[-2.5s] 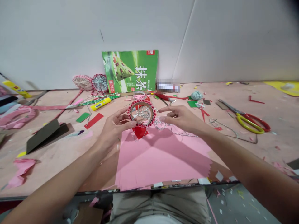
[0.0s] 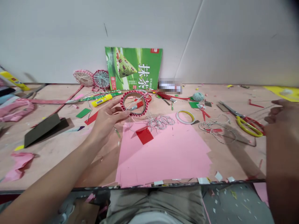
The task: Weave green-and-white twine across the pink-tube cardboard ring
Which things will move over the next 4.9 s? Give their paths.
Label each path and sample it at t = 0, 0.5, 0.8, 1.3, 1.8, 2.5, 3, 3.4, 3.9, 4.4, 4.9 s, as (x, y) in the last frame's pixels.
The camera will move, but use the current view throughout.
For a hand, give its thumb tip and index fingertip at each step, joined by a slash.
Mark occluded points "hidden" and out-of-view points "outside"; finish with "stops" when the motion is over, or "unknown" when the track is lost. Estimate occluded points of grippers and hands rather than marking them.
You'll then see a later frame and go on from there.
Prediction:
pink-tube cardboard ring: (134, 103) (139, 105) (137, 106) (135, 105) (135, 106) (140, 110) (132, 104) (136, 107) (139, 110) (135, 109) (142, 110)
green-and-white twine: hidden (172, 124) (166, 123) (192, 126) (162, 123) (171, 124) (185, 125) (183, 127) (170, 127) (199, 129) (197, 133)
folded red card: (144, 135) (144, 135) (144, 135) (144, 125) (189, 79) (203, 96) (216, 111) stops
thin wire needle: hidden hidden hidden (160, 147) hidden hidden hidden (207, 103) hidden hidden hidden
left hand: (131, 112)/(124, 99) (135, 115)/(130, 101) (134, 114)/(129, 101) (133, 113)/(128, 101) (133, 113)/(128, 102) (138, 117)/(132, 105) (131, 111)/(124, 101) (135, 115)/(128, 102) (137, 118)/(132, 104) (134, 115)/(129, 103) (139, 118)/(133, 103)

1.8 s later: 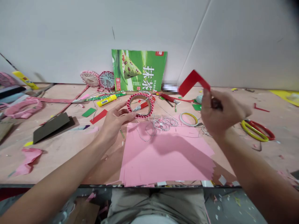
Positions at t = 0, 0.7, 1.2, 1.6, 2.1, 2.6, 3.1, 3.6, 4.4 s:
pink-tube cardboard ring: (140, 106) (145, 110) (138, 104) (142, 107) (145, 110) (141, 108) (147, 110) (147, 114) (143, 109)
green-and-white twine: (166, 124) (176, 124) (188, 127) (187, 128) (175, 127) (203, 131) (202, 134) (198, 130) (223, 132)
folded red card: (194, 81) (210, 99) (221, 112) stops
thin wire needle: hidden hidden hidden (212, 104) hidden hidden hidden (235, 85) outside
left hand: (138, 112)/(133, 102) (143, 117)/(137, 105) (136, 111)/(129, 101) (141, 114)/(133, 102) (142, 118)/(137, 104) (139, 114)/(134, 103) (144, 118)/(138, 103) (145, 120)/(140, 106) (143, 114)/(134, 103)
right hand: (202, 92)/(202, 92) (200, 105)/(197, 110) outside (214, 105)/(217, 107) (180, 112)/(180, 117) (261, 121)/(273, 132) (162, 115)/(162, 116) (210, 97)/(212, 98) (267, 121)/(264, 129)

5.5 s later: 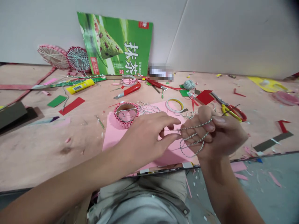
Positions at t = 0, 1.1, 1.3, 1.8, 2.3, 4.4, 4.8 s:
pink-tube cardboard ring: (127, 113) (127, 113) (127, 113) (127, 113) (127, 113) (100, 86) (104, 89)
green-and-white twine: (192, 134) (188, 135) (188, 135) (192, 133) (194, 132) (186, 126) (191, 122)
thin wire needle: (226, 113) (223, 115) (223, 115) (237, 113) (252, 111) hidden hidden
small white paper scrap: hidden (160, 138) (160, 138) hidden hidden (138, 134) (138, 134)
left hand: (180, 135)/(185, 132) (156, 137)/(159, 144) (157, 136)/(159, 142) (158, 138)/(161, 131) (150, 131)/(152, 122) (102, 88)/(100, 88) (103, 88)/(100, 90)
right hand: (211, 118)/(211, 130) (210, 118)/(210, 126) (209, 118)/(209, 126) (214, 116)/(215, 122) (223, 118)/(226, 125) (193, 87)/(191, 84) (149, 94)/(151, 98)

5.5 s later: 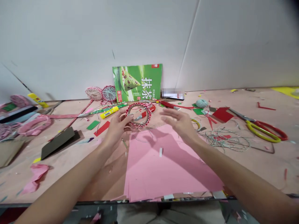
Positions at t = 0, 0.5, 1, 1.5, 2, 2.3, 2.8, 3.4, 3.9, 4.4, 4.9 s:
pink-tube cardboard ring: (138, 116) (121, 105) (133, 113) (143, 121) (133, 115) (135, 116) (143, 120) (141, 120) (143, 119) (145, 122) (146, 124)
left hand: (136, 115)/(130, 113) (120, 108)/(114, 108) (131, 112)/(124, 110) (140, 118)/(135, 116) (131, 114)/(126, 113) (133, 115)/(128, 114) (141, 119)/(134, 115) (139, 122)/(138, 119) (139, 121)/(139, 117) (140, 123)/(139, 115) (142, 124)/(142, 116)
right hand: (161, 117)/(162, 112) (202, 102)/(201, 105) (175, 106)/(177, 101) (154, 123)/(154, 117) (194, 102)/(198, 107) (199, 101)/(202, 104) (147, 132)/(149, 132) (163, 119)/(168, 128) (163, 120)/(164, 121) (164, 120)/(164, 124) (166, 123)/(168, 128)

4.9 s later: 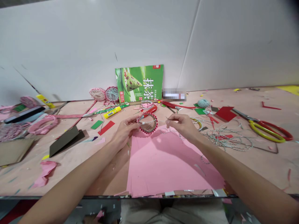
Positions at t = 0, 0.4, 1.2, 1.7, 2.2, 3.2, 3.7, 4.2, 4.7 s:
green-and-white twine: (224, 139) (225, 141) (215, 139) (215, 140) (219, 139) (217, 140) (209, 142) (212, 141) (199, 140)
thin wire needle: (167, 118) (164, 113) hidden hidden (167, 110) (169, 110) (169, 111) (173, 102) (183, 82)
right hand: (167, 122)/(169, 127) (169, 118)/(161, 115) (151, 120)/(147, 121) (146, 119)/(145, 120) (163, 116)/(164, 118) (161, 123)/(164, 126) (167, 116)/(171, 118) (197, 105)/(200, 110) (182, 88)/(176, 86)

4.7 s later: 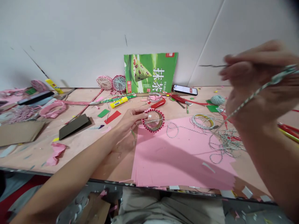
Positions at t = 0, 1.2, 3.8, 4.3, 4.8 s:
pink-tube cardboard ring: (153, 120) (150, 120) (155, 113) (155, 114) (155, 110)
green-and-white twine: (224, 138) (220, 138) (218, 135) (226, 134) (216, 136)
left hand: (150, 115)/(151, 109) (150, 113)/(153, 109) (144, 106)/(147, 105) (145, 107)/(149, 103) (142, 103)/(146, 100)
right hand: (211, 74)/(203, 72) (149, 122)/(142, 124) (150, 119)/(148, 119) (147, 117)/(148, 116) (167, 106)/(167, 105)

